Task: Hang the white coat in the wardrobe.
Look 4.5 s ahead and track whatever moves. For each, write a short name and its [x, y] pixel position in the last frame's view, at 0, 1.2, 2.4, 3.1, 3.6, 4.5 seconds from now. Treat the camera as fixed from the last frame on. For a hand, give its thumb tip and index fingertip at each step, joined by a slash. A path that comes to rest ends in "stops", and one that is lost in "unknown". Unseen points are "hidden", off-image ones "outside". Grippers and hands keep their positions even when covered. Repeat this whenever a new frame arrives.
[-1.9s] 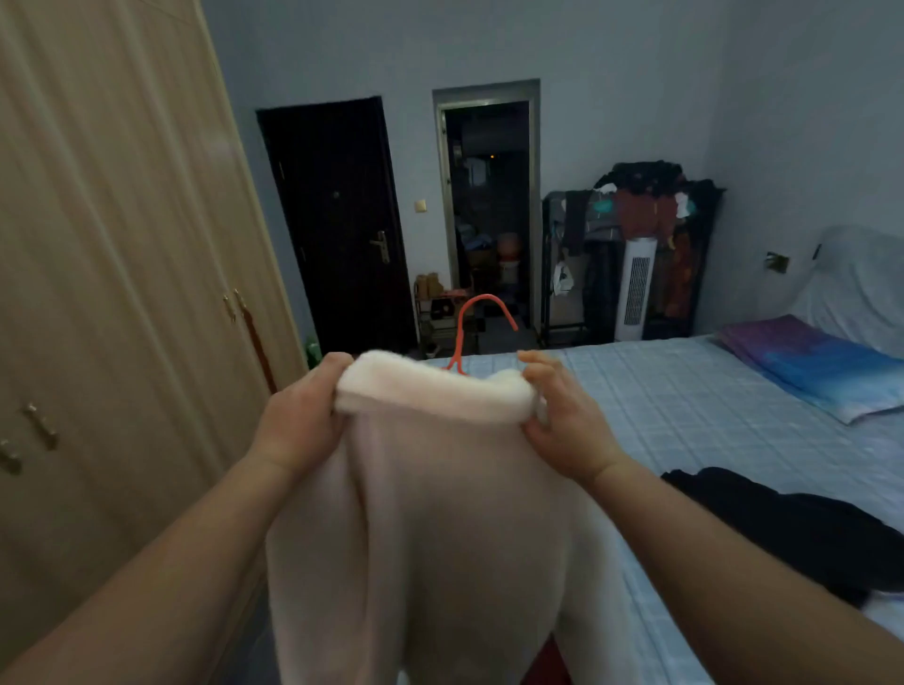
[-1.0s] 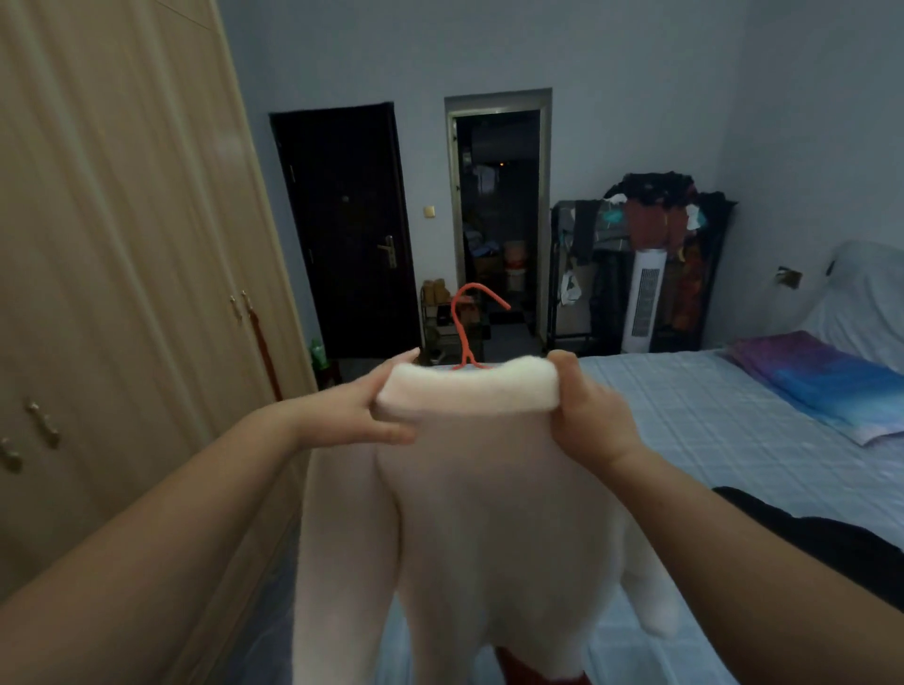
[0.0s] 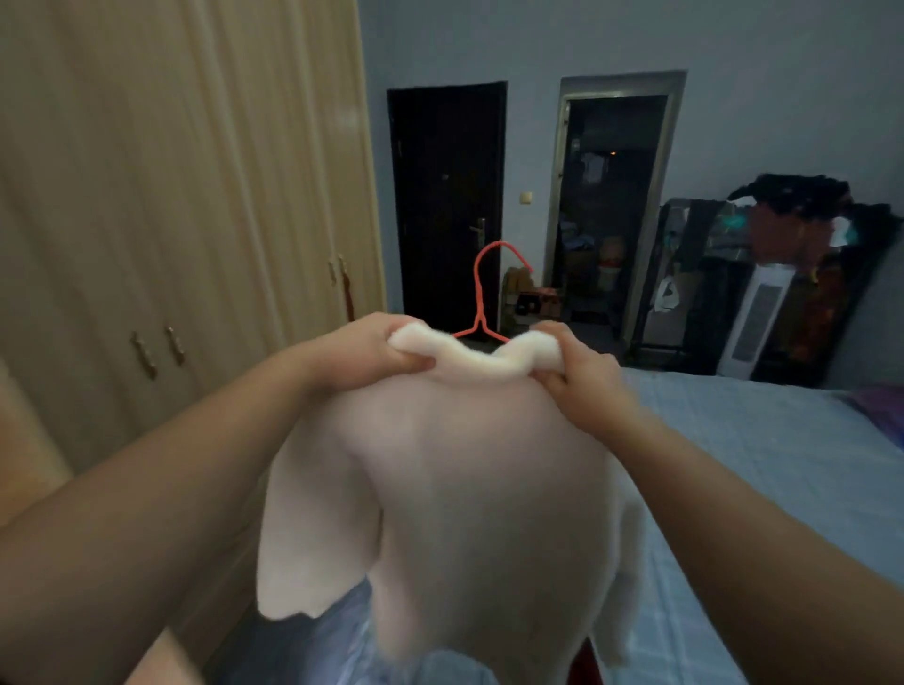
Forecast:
white coat on an orange hanger: [473, 501] [538, 586] [277, 638] outside outside outside
left hand: [433, 362]/[440, 352] [504, 510]/[497, 474] [51, 544]/[65, 476] outside unknown
right hand: [535, 367]/[533, 326] [511, 481]/[516, 452] [235, 480]/[260, 464] outside outside outside

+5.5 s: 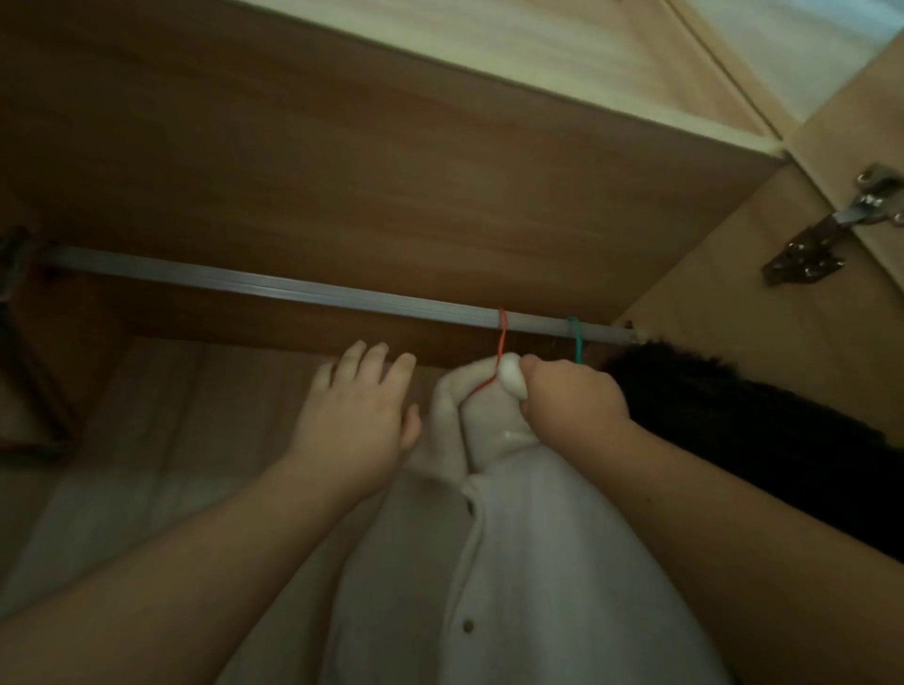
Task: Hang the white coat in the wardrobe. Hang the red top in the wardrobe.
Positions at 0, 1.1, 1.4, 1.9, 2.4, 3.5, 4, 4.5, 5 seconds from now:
white coat on an orange hanger: [525, 600] outside stops

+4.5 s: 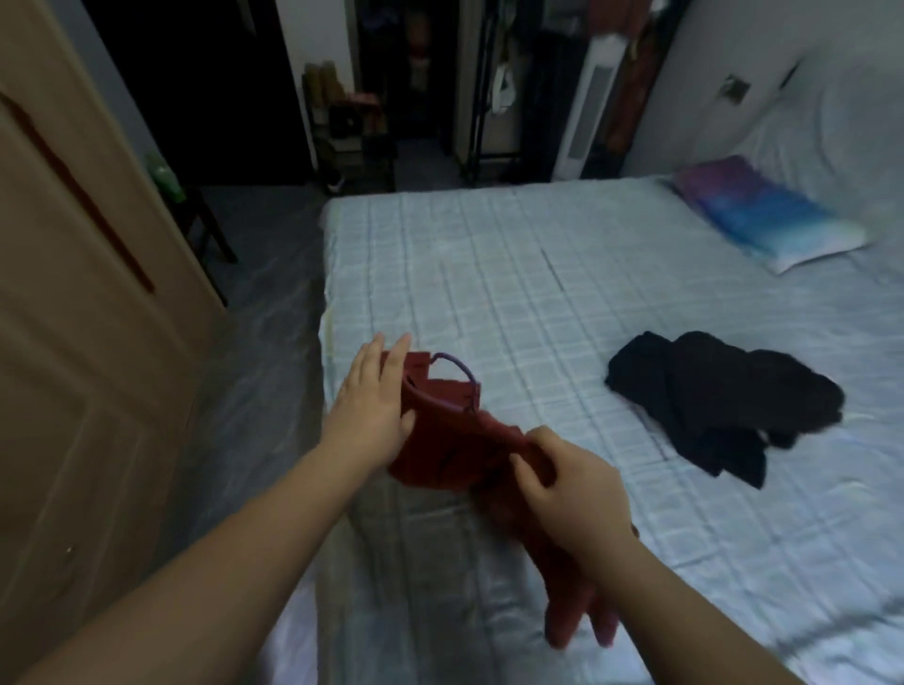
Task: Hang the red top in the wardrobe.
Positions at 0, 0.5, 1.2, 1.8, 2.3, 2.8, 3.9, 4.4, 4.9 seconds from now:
red top with black dashes on a purple hanger: [494, 473] [652, 468] [709, 365] [669, 374] [654, 663] hidden hidden hidden hidden
left hand: [414, 416]/[399, 336] [561, 345]/[550, 352] [690, 82]/[695, 103] [507, 165]/[499, 167] outside unknown
right hand: [516, 460]/[522, 448] [696, 378]/[693, 374] [830, 138]/[817, 119] [722, 188]/[705, 181] [605, 374]/[592, 345] unknown

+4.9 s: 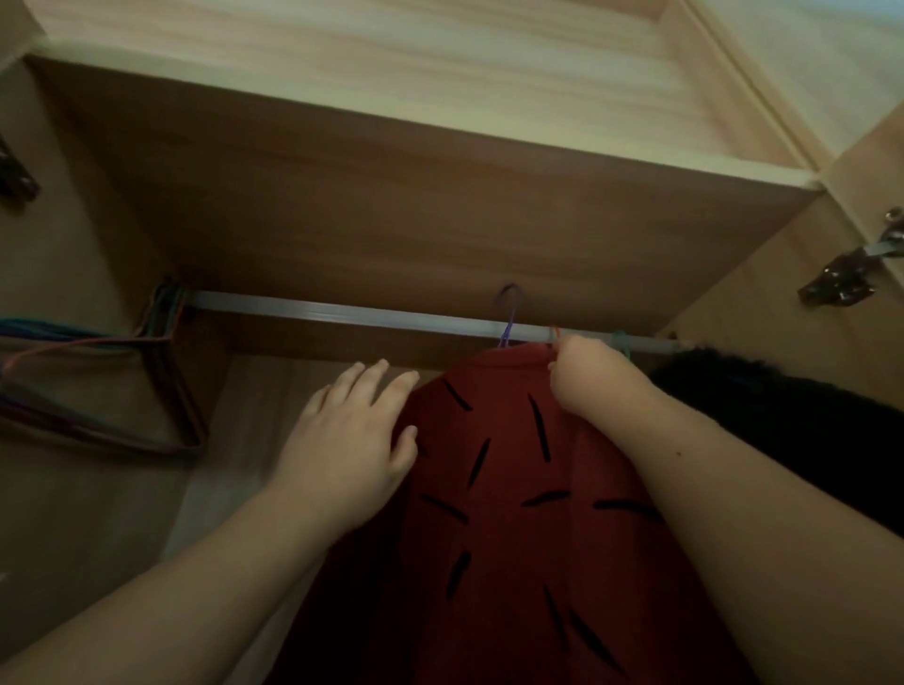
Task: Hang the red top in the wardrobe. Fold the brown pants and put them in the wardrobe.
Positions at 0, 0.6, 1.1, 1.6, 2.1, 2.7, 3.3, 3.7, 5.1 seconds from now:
red top with black dashes on a purple hanger: [516, 558] [525, 604] outside outside hidden hidden hidden hidden hidden
left hand: [415, 424]/[413, 367] [411, 501]/[406, 444] outside/[540, 635] unknown
right hand: [554, 376]/[561, 366] [543, 395]/[549, 393] outside/[694, 638] unknown

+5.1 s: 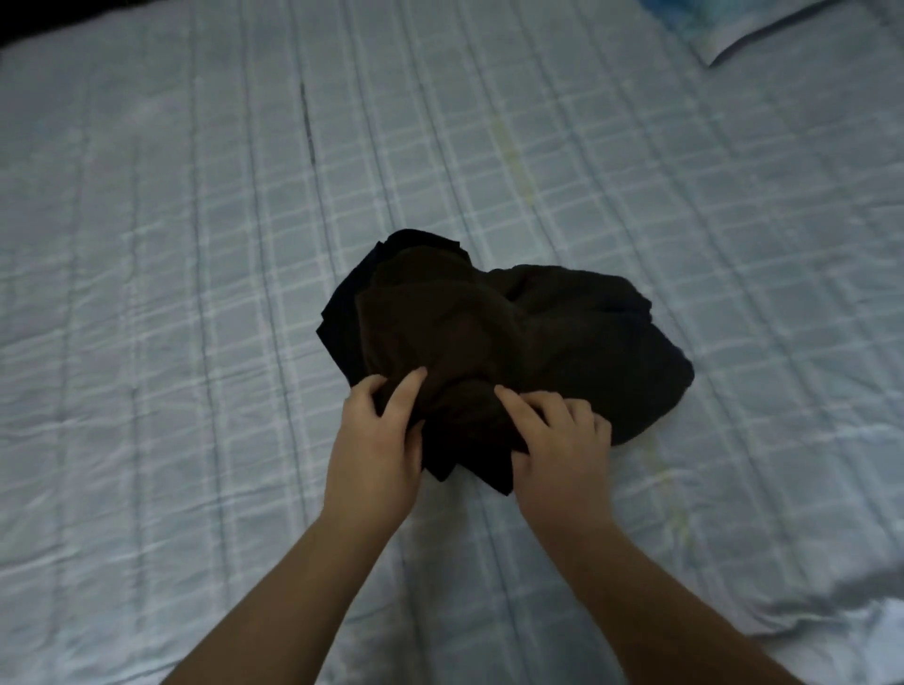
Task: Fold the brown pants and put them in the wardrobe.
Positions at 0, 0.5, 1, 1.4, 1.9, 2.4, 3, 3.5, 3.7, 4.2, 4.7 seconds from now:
brown pants: [508, 353] [289, 629] [285, 627] [333, 587] outside hidden hidden hidden hidden hidden hidden
left hand: [420, 420]/[417, 365] outside/[120, 660] outside/[264, 673] outside/[401, 625] [150, 634]/[158, 595] unknown
right hand: [513, 455]/[506, 392] outside/[206, 681] outside/[379, 672] outside/[439, 646] [224, 671]/[286, 547] outside unknown

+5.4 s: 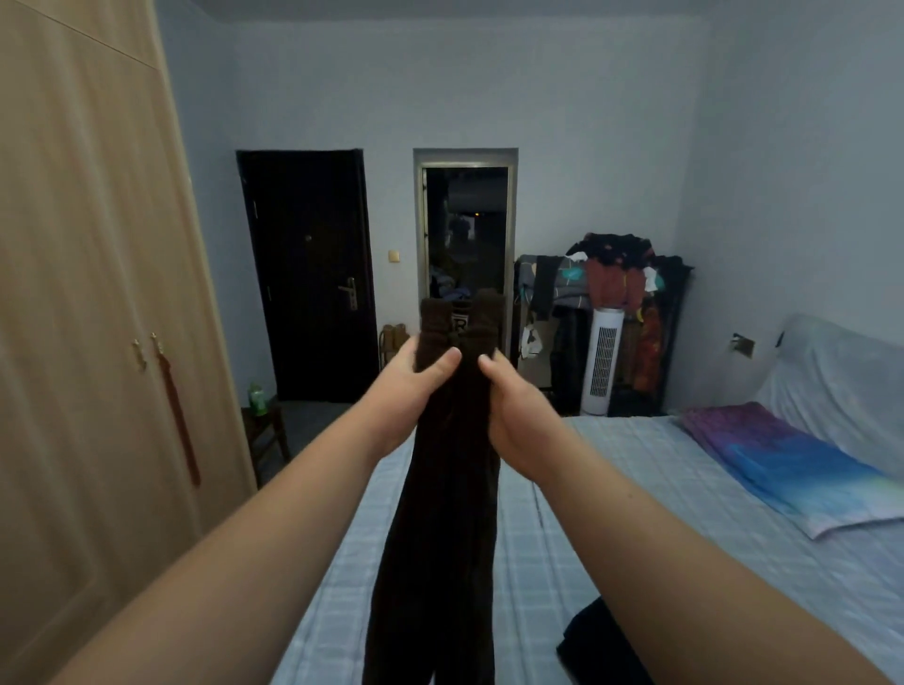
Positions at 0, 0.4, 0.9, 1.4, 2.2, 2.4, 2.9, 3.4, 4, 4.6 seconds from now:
brown pants: [441, 530] [447, 526] [468, 491] [506, 514] [444, 592] [445, 616] [444, 679] [444, 679] outside outside
left hand: [462, 353]/[461, 337] [442, 356]/[425, 338] [429, 281]/[435, 271] [384, 266]/[409, 261] [380, 397]/[387, 393] [400, 444]/[400, 438] [409, 511]/[404, 487] [413, 658]/[409, 619] outside outside
right hand: [479, 357]/[456, 344] [522, 359]/[484, 364] [523, 319]/[510, 317] [562, 268]/[557, 264] [478, 405]/[476, 406] [476, 450]/[476, 452] [481, 498]/[490, 488] [453, 669]/[458, 629] outside outside

